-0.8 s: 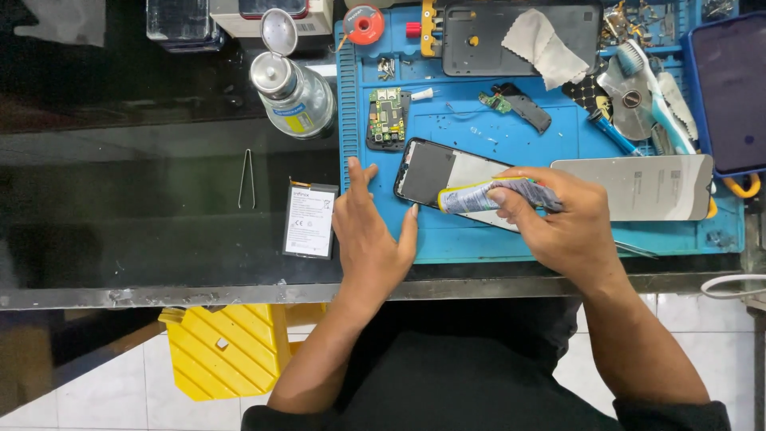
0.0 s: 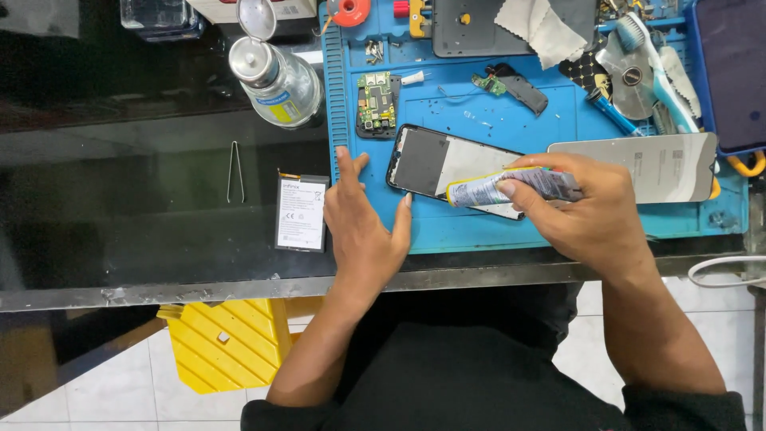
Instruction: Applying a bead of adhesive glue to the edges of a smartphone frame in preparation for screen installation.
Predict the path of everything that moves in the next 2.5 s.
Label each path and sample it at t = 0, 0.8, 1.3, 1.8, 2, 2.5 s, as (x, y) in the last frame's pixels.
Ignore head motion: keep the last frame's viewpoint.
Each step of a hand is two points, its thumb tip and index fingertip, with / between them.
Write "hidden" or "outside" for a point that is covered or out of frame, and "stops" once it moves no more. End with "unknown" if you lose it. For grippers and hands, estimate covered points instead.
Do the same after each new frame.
adhesive glue tube: (512, 187) (529, 189) (535, 189) (539, 191) (543, 191) (555, 193)
right hand: (503, 189)/(511, 169) (522, 187)/(526, 169) (529, 191)/(539, 167) (531, 194)/(540, 170) (535, 193)/(542, 171) (545, 196)/(549, 174)

